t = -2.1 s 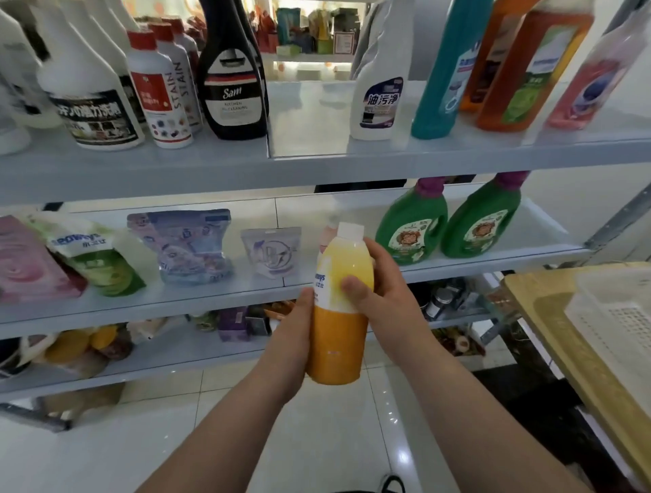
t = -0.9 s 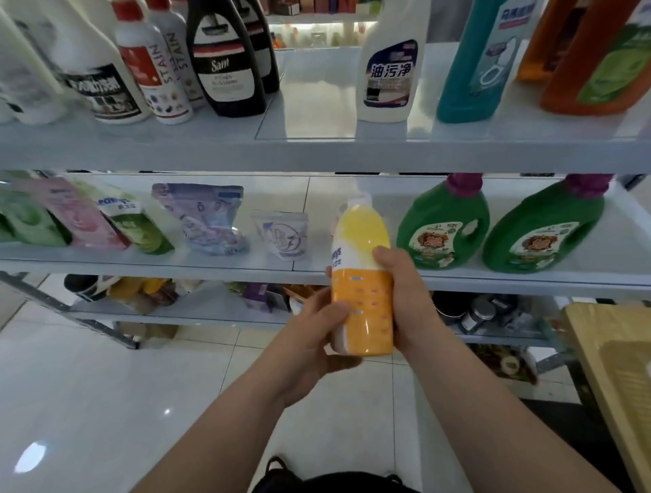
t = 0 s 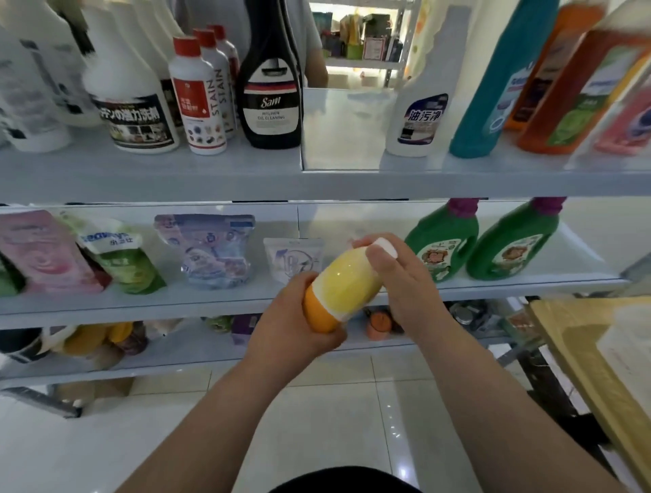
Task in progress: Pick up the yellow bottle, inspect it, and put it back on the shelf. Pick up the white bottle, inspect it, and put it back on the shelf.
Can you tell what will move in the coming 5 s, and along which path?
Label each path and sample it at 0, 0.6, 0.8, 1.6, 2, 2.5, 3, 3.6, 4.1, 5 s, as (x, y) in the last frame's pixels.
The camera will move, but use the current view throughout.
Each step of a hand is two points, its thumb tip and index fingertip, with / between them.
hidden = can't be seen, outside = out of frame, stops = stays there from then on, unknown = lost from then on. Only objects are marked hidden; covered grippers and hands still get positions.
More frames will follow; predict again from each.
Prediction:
yellow Seaways bottle: (344, 288) (304, 309) (302, 269) (355, 95) (344, 92) stops
white bottle with purple label: (427, 97) (427, 97) (427, 97) (427, 97) (427, 97) (427, 97) (427, 97) (427, 94) (473, 121) (385, 294)
left hand: (351, 333)/(325, 276) (316, 365)/(305, 294) (314, 300)/(307, 255) (305, 158)/(299, 157) (301, 160)/(291, 164) (300, 161)/(289, 166) (358, 190)/(354, 179) (434, 123)/(402, 100) (455, 135)/(453, 121) (365, 298)/(394, 316)
right hand: (370, 250)/(355, 249) (333, 240)/(341, 263) (306, 255)/(324, 216) (332, 123)/(374, 71) (324, 116)/(365, 71) (324, 136)/(364, 105) (438, 173)/(437, 173) (450, 195)/(460, 176) (479, 176)/(474, 153) (402, 302)/(375, 264)

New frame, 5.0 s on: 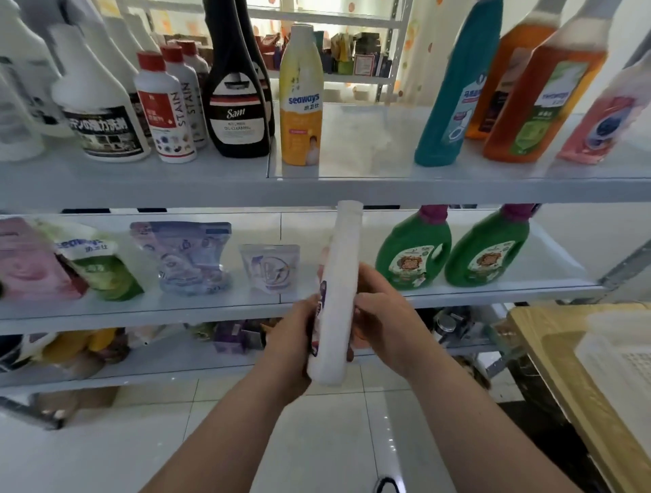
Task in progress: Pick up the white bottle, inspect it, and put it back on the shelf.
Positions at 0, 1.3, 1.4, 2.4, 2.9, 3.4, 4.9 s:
white bottle with purple label: (336, 297) (419, 299) (425, 293) (373, 314) (328, 309) (310, 333) (383, 107)
left hand: (320, 302)/(347, 319) (404, 302)/(411, 310) (420, 303)/(412, 304) (355, 303)/(380, 314) (353, 341)/(327, 301) (307, 376)/(302, 324) (339, 197)/(322, 181)
right hand: (351, 305)/(329, 268) (422, 274)/(418, 260) (426, 277)/(424, 256) (376, 288)/(370, 278) (337, 304)/(339, 290) (342, 259)/(358, 290) (349, 114)/(393, 97)

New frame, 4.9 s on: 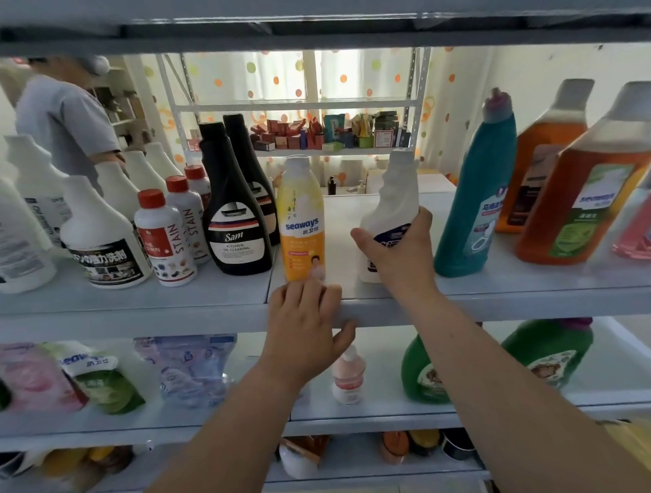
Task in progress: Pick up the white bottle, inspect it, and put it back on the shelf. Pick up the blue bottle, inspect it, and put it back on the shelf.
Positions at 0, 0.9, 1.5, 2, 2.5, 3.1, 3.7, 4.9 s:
white bottle with purple label: (392, 222) (372, 225) stops
blue toilet cleaner bottle: (476, 191) (476, 191) (470, 192) (505, 203) (488, 366) outside outside outside
left hand: (347, 318)/(328, 298) (343, 324)/(324, 304) (489, 249)/(442, 217) (523, 259)/(486, 236) (485, 416)/(486, 397) outside outside outside
right hand: (354, 230)/(402, 208) (420, 317)/(422, 292) (508, 292)/(516, 287) (532, 286)/(521, 261) (492, 409)/(481, 379) outside/(425, 472) (483, 468)/(465, 438) outside/(540, 443)

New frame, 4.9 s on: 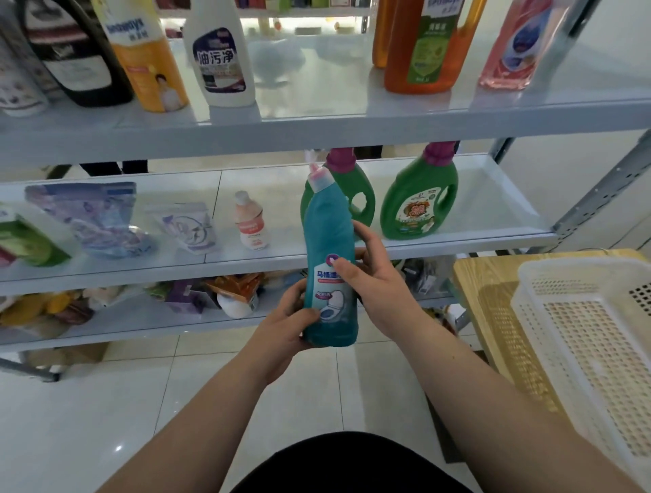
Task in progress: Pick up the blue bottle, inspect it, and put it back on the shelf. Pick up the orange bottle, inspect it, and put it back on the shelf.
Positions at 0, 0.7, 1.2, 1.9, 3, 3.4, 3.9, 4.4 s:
blue toilet cleaner bottle: (330, 259) (289, 121) outside outside (302, 76) stops
orange bottle with green label: (431, 39) (431, 39) (431, 39) (431, 39) (431, 39) (436, 4) (435, 14) (384, 157)
left hand: (324, 308)/(321, 281) (254, 212)/(257, 142) (275, 136)/(270, 114) (279, 164)/(266, 125) (381, 126)/(380, 79) (432, 43)/(396, 17) (438, 59)/(410, 24) (402, 188)/(349, 142)
right hand: (334, 261)/(343, 224) (250, 176)/(294, 143) (280, 41)/(332, 6) (270, 54)/(317, 13) (433, 99)/(434, 109) (447, 101)/(449, 111) (449, 99)/(454, 92) (391, 209)/(406, 174)

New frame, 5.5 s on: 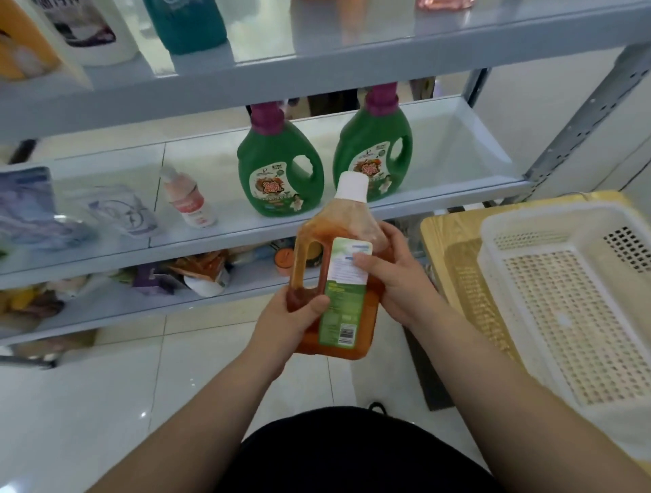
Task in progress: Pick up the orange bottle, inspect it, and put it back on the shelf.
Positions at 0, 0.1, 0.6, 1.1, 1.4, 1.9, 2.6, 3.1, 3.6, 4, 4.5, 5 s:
orange bottle with green label: (339, 280) (352, 278) (375, 298) (358, 274) (278, 269) (190, 287) (239, 267) (276, 245) (278, 253) (264, 262) (258, 272) (257, 268)
white bottle cap: (352, 187) (364, 181) (427, 233) (397, 183) (264, 184) (154, 241) (220, 225) (275, 186) (271, 197) (244, 208) (253, 223) (267, 196)
left hand: (334, 291)/(318, 289) (336, 282)/(332, 296) (380, 315)/(406, 331) (345, 297)/(341, 287) (301, 293)/(275, 255) (226, 315)/(198, 270) (263, 305)/(240, 265) (297, 283)/(270, 246) (293, 289)/(270, 254) (280, 296)/(255, 259) (277, 307)/(251, 271) (276, 310)/(248, 262)
right hand: (354, 257)/(365, 227) (380, 228)/(370, 220) (388, 232)/(353, 262) (362, 228)/(373, 212) (276, 248)/(299, 199) (198, 217)/(240, 227) (272, 232)/(267, 220) (292, 211)/(299, 192) (301, 218)/(286, 208) (284, 235)/(266, 197) (281, 232)/(295, 218) (316, 229)/(293, 185)

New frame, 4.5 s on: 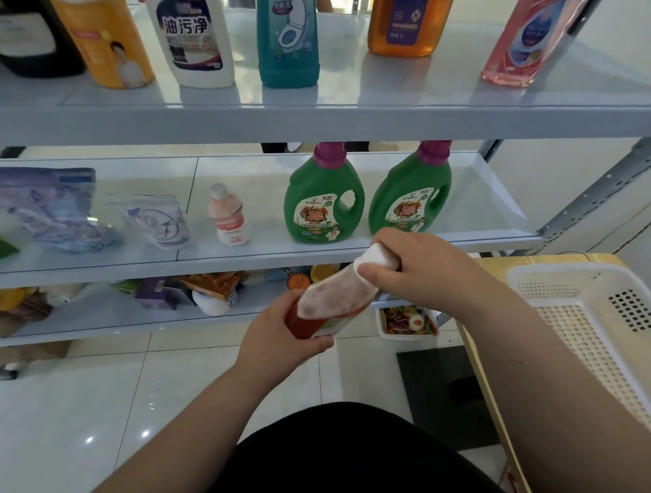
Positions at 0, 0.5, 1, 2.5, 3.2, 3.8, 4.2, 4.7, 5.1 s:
orange bottle with green label: (332, 303) (332, 300) (333, 303) (285, 312) (259, 322) (315, 325) (466, 304) (616, 362) outside
white bottle cap: (377, 261) (401, 240) (383, 270) (325, 280) (299, 280) (350, 234) (513, 209) outside outside
left hand: (337, 340)/(318, 300) (335, 343)/(320, 291) (335, 340)/(315, 294) (280, 352)/(264, 305) (259, 363)/(241, 312) (326, 314)/(302, 292) (437, 275)/(442, 272) (588, 331)/(596, 322) (636, 391)/(639, 380)
right hand: (361, 266)/(371, 254) (400, 268)/(391, 225) (383, 289)/(372, 262) (323, 289)/(323, 261) (285, 262)/(303, 266) (349, 286)/(349, 274) (497, 306)/(487, 298) (641, 371)/(640, 366) outside

